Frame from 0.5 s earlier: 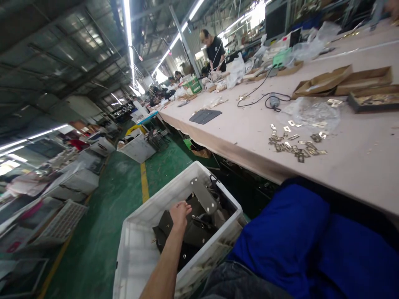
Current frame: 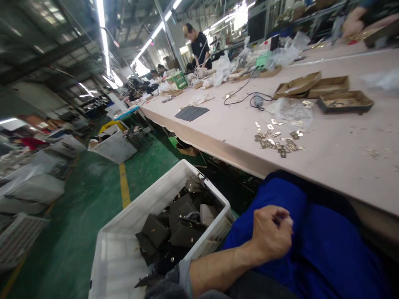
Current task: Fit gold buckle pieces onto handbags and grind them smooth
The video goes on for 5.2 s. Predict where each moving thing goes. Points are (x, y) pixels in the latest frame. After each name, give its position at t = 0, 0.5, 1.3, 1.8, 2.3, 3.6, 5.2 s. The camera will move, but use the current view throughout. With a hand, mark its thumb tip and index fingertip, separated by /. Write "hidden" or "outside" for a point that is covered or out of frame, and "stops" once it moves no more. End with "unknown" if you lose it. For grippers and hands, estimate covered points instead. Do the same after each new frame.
black handbag: hidden hidden hidden hidden outside (348, 258) hidden
left hand: (285, 219)/(285, 214) (325, 242)/(322, 238) (348, 258)/(337, 247) (345, 258)/(328, 245) (343, 200)/(354, 209) (360, 178)/(347, 187) unknown

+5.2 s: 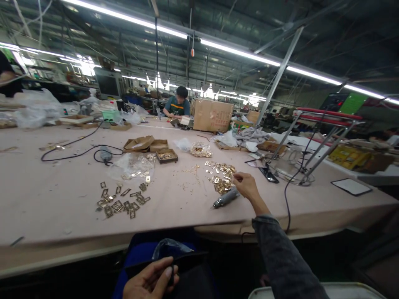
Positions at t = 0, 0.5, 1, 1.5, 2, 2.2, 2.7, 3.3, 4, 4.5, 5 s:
black handbag: hidden hidden (180, 286) outside outside outside outside outside outside outside outside
gold buckle plate: hidden hidden (225, 191) (188, 237) (165, 285) (164, 284) (166, 275) (167, 294) outside outside hidden
right hand: (231, 184)/(229, 183) (230, 180)/(228, 180) (223, 190)/(223, 186) (189, 231)/(190, 225) (160, 271)/(161, 272) (161, 270)/(162, 271) (166, 276)/(170, 279) (169, 288)/outside outside outside (180, 285)/(173, 296)

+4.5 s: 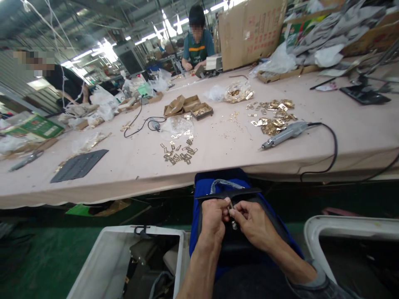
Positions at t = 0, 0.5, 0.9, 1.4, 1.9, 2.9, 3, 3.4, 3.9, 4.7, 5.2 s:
black handbag: (233, 233) (242, 237) (245, 234) (244, 232) (243, 236) (245, 240) (245, 240) (244, 239) (245, 237) (244, 238) (240, 232)
right hand: (230, 210)/(232, 219) (235, 200)/(230, 206) (228, 186)/(229, 191) (229, 187)/(225, 187) (230, 189)/(228, 189) (226, 185)/(232, 196) (227, 185)/(230, 194) (232, 188)/(228, 189) (229, 185)/(230, 188) (229, 183)/(230, 186) (223, 183)/(226, 189)

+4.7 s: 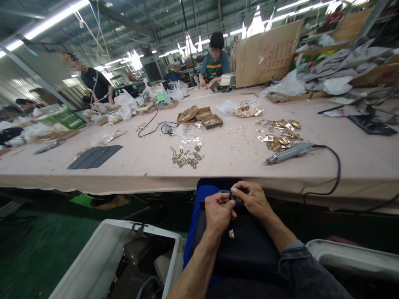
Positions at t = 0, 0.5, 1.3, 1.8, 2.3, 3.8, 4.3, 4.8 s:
black handbag: (241, 244) (238, 239) hidden hidden (224, 231) (231, 238) (231, 237) (228, 239)
thin metal buckle backing frame: hidden hidden hidden hidden (223, 187) (226, 191) (228, 195) hidden
right hand: (232, 190)/(233, 194) (226, 189)/(228, 196) (183, 168)/(188, 170) unknown

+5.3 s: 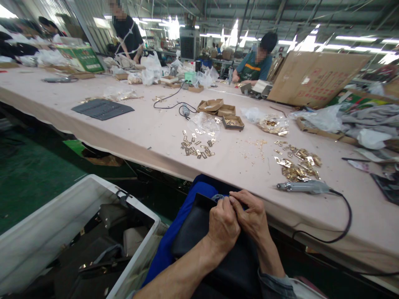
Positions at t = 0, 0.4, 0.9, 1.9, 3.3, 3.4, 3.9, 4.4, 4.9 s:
left hand: (231, 205)/(235, 206) (230, 207)/(235, 208) (229, 206)/(235, 203) (233, 202)/(237, 208) (234, 207)/(238, 208) (233, 206)/(237, 208) (230, 204)/(235, 205) (235, 201)/(238, 207) (235, 198)/(236, 205)

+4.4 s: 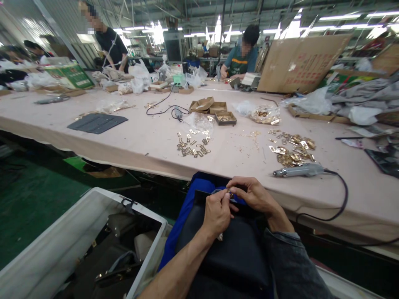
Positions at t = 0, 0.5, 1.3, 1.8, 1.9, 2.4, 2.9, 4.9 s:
black handbag: (224, 246) (224, 243) (225, 241) (225, 241) (225, 241) (225, 243) (225, 245) (226, 233)

